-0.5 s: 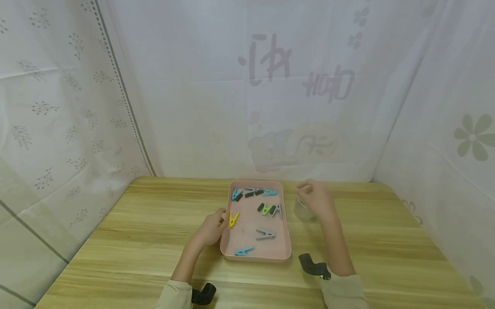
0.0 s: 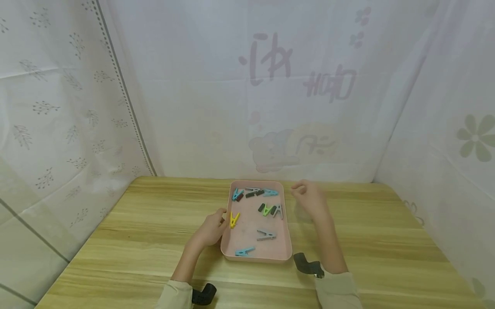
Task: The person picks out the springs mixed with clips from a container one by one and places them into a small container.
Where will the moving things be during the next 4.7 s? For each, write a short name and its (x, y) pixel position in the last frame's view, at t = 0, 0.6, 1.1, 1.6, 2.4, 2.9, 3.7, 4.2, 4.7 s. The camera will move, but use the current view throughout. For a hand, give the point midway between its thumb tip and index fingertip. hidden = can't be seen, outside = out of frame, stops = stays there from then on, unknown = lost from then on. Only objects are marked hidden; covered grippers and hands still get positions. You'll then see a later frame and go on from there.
small black spring: (273, 210) (273, 210) (273, 210) (273, 210) (273, 210) (272, 208) (274, 200) stops
right hand: (301, 190) (292, 191) (287, 198) (286, 207) (284, 212) (284, 214) (283, 203) (281, 201) (280, 200)

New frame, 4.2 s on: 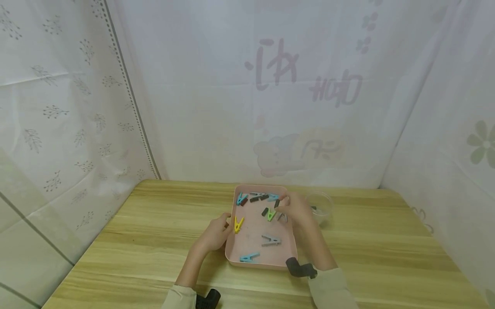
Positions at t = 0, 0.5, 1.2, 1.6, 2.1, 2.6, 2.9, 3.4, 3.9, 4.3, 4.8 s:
small black spring: (277, 203) (276, 202) (279, 204) (281, 204) (283, 202) (286, 200) (289, 200) (292, 199) (297, 198) (303, 198) (308, 199)
right hand: (286, 206) (285, 204) (288, 206) (290, 205) (293, 203) (296, 201) (297, 201) (301, 200) (307, 199) (312, 199) (317, 200)

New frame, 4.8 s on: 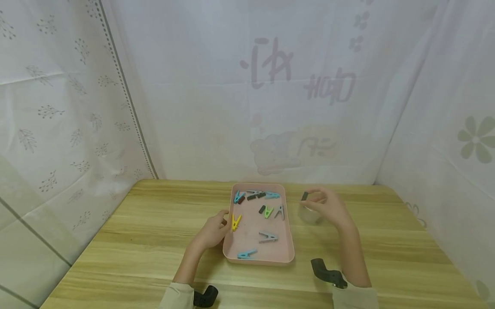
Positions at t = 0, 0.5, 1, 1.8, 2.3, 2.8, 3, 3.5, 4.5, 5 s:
small black spring: (305, 196) (310, 197) (315, 198) (318, 198) (320, 199) (319, 200) (315, 207) (315, 207) hidden hidden
right hand: (313, 197) (318, 199) (324, 198) (327, 199) (328, 201) (328, 201) (329, 200) (329, 203) (316, 201) (307, 199)

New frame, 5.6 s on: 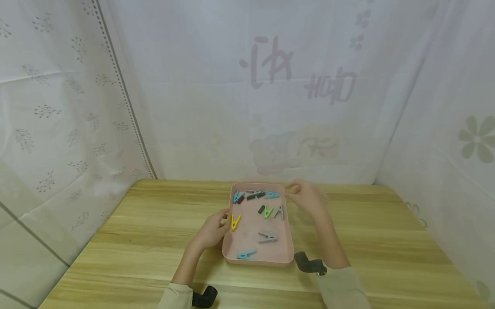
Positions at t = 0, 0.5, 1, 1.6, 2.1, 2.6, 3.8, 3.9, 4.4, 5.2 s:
small black spring: (261, 209) (261, 209) (261, 209) (261, 209) (262, 208) (262, 207) (259, 201) (259, 200) (259, 199) (262, 197)
right hand: (294, 190) (284, 190) (275, 197) (272, 205) (271, 210) (272, 212) (267, 204) (267, 203) (267, 201) (270, 198)

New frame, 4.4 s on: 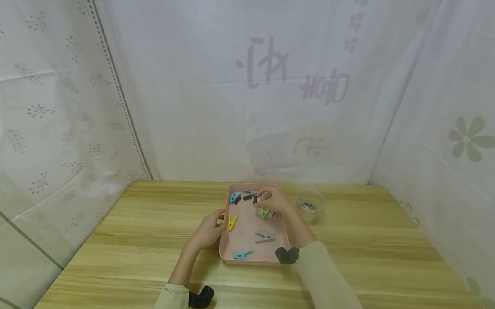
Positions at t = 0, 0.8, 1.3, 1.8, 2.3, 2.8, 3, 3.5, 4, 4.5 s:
small black spring: (255, 200) (258, 198) (263, 199) (268, 198) (270, 196) (274, 197) (276, 198) (277, 201) (279, 203) (281, 202)
right hand: (264, 202) (267, 199) (273, 199) (276, 200) (279, 198) (283, 198) (285, 199) (286, 202) stops

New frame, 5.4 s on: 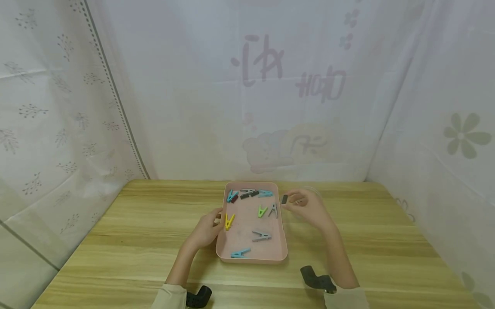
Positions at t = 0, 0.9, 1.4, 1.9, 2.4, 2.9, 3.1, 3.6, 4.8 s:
small black spring: (285, 199) (294, 199) (300, 197) (308, 196) (312, 196) (313, 198) (313, 197) (309, 196) (305, 203)
right hand: (293, 200) (303, 199) (308, 198) (317, 198) (321, 197) (323, 199) (322, 198) (318, 197) (317, 193)

